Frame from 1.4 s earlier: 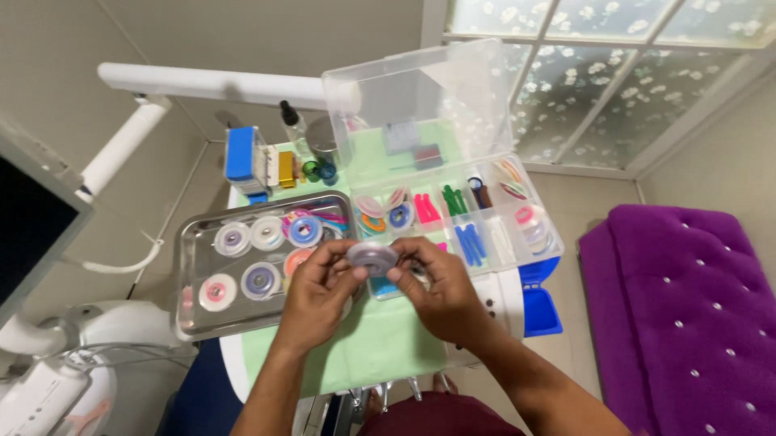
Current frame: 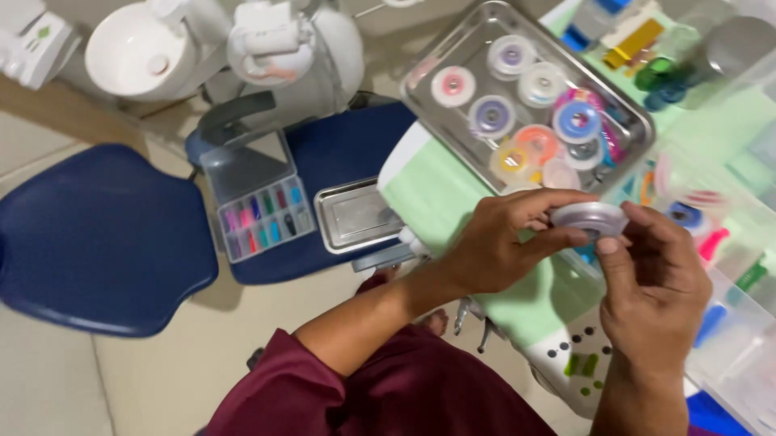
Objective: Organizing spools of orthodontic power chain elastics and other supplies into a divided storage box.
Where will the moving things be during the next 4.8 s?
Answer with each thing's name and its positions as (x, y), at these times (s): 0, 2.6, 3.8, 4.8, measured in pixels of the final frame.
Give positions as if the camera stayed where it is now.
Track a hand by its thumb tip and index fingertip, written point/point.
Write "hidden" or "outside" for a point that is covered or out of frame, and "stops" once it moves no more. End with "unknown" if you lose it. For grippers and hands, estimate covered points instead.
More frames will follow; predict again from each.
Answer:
clear spool of grey-purple chain: (589, 219) (287, 189) stops
stack of clear spools with pink and yellow chain: hidden hidden outside (703, 302)
left hand: (580, 241)/(587, 200) (329, 219)/(330, 228) (597, 290)/(610, 277) (653, 267)/(680, 278)
right hand: (602, 239)/(625, 212) (656, 271)/(652, 265) outside (679, 305)/(716, 313)

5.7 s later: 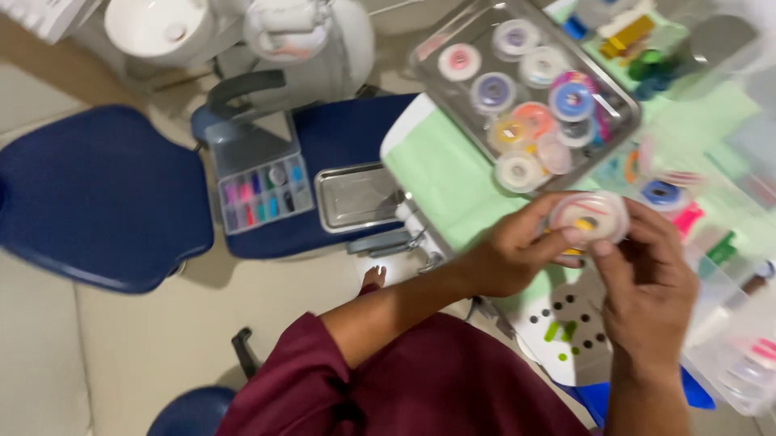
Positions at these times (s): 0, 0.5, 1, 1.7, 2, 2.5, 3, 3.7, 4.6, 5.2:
stack of clear spools with pink and yellow chain: (588, 224) (599, 209) (589, 208) (590, 269) (614, 293) (636, 325) outside outside hidden hidden
small spool of bright pink chain: (763, 351) (763, 351) (763, 351) (763, 351) (763, 351) (763, 351) (763, 351) (763, 351) (742, 287) (706, 232)
left hand: (572, 232)/(589, 204) (580, 225)/(599, 187) (572, 223)/(582, 198) (579, 281)/(600, 229) (604, 305)/(634, 240) (604, 329)/(624, 278) (651, 316)/(670, 276) (590, 312)/(599, 291) (550, 315)/(559, 295) (525, 305)/(532, 287)
right hand: (599, 242)/(610, 225) (570, 235)/(596, 213) (561, 235)/(604, 192) (583, 288)/(654, 251) (610, 313)/(679, 274) (651, 356)/(716, 314) outside outside (740, 311)/(757, 289) (704, 259)/(718, 212)

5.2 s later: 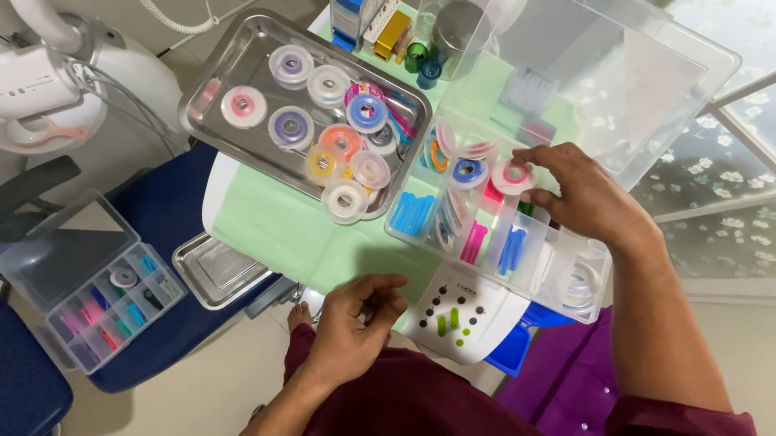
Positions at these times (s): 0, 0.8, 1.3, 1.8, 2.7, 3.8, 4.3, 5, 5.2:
clear spool of pale white chain: (580, 279) (580, 279) (580, 279) (580, 279) (580, 279) (624, 264) (581, 271) stops
left hand: (402, 303)/(403, 283) (402, 300)/(403, 277) (418, 296)/(421, 273) (414, 295)/(416, 272) (415, 287)/(419, 267) (422, 301)/(423, 280) (419, 298)/(421, 278) (422, 236)/(438, 219) (414, 235)/(443, 210)

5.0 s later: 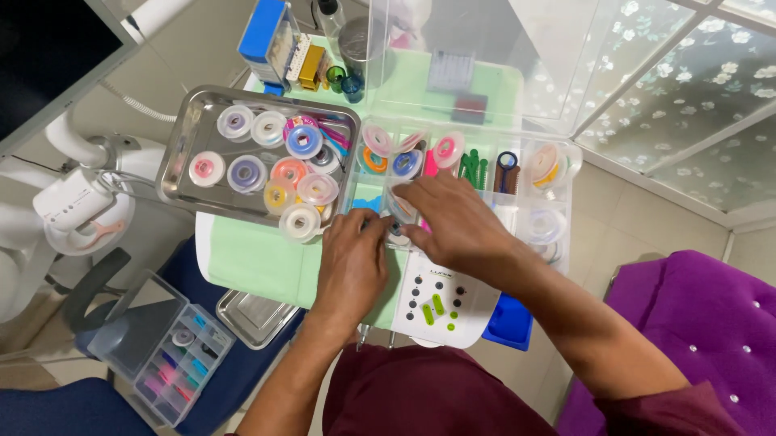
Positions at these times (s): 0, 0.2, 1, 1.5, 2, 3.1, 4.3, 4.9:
clear spool of mauve chain: (401, 203) (397, 203) (444, 187) (449, 185) (413, 207) (345, 247) (201, 325) (206, 323)
left hand: (379, 238)/(388, 218) (369, 239)/(387, 209) (414, 212)/(412, 180) (426, 200)/(428, 159) (395, 221)/(395, 182) (361, 262)/(346, 226) (220, 323)/(204, 322) (226, 320)/(213, 318)
right hand: (410, 230)/(404, 192) (400, 229)/(386, 183) (453, 197)/(456, 175) (476, 196)/(475, 195) (444, 237)/(442, 218) (384, 259)/(386, 242) (225, 343)/(220, 333) (241, 357)/(241, 345)

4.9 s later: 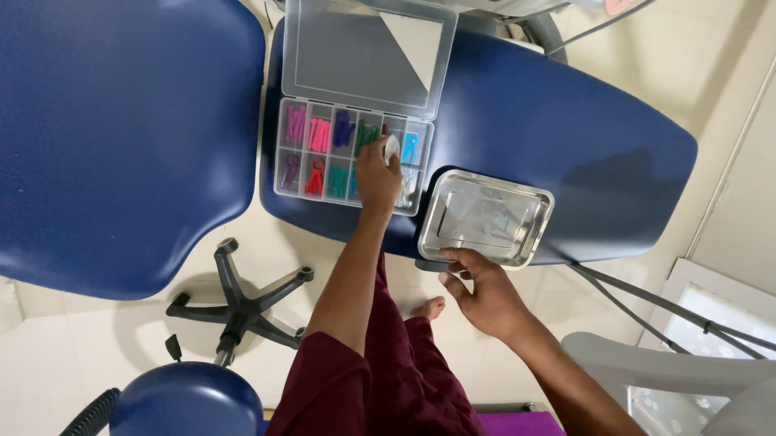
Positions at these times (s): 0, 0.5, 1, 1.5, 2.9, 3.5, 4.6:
clear spool of mauve chain: (390, 149) (394, 144) (377, 152) (420, 180) stops
left hand: (394, 156)/(386, 139) (391, 151)/(371, 128) (367, 154)/(358, 136) (345, 195)/(336, 185) outside outside outside
right hand: (443, 276)/(443, 254) (444, 297)/(445, 272) (439, 359)/(434, 328) outside/(481, 398) outside outside outside

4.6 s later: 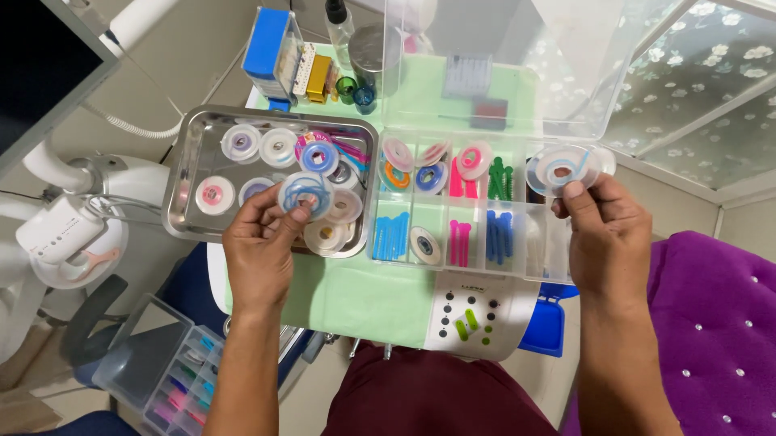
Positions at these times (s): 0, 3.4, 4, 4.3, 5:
clear spool of loose blue chain: (303, 196) (263, 283) (254, 289) (259, 287) (287, 266)
clear spool of light blue chain: (566, 170) (432, 177) (427, 179) (424, 184) (390, 202)
left hand: (306, 208)/(292, 185) (263, 304)/(255, 278) (255, 310)/(246, 289) (258, 308)/(250, 285) (283, 288)/(272, 261)
right hand: (569, 188)/(562, 175) (448, 181)/(448, 181) (446, 181)/(442, 182) (436, 185)/(431, 179) (402, 209)/(406, 193)

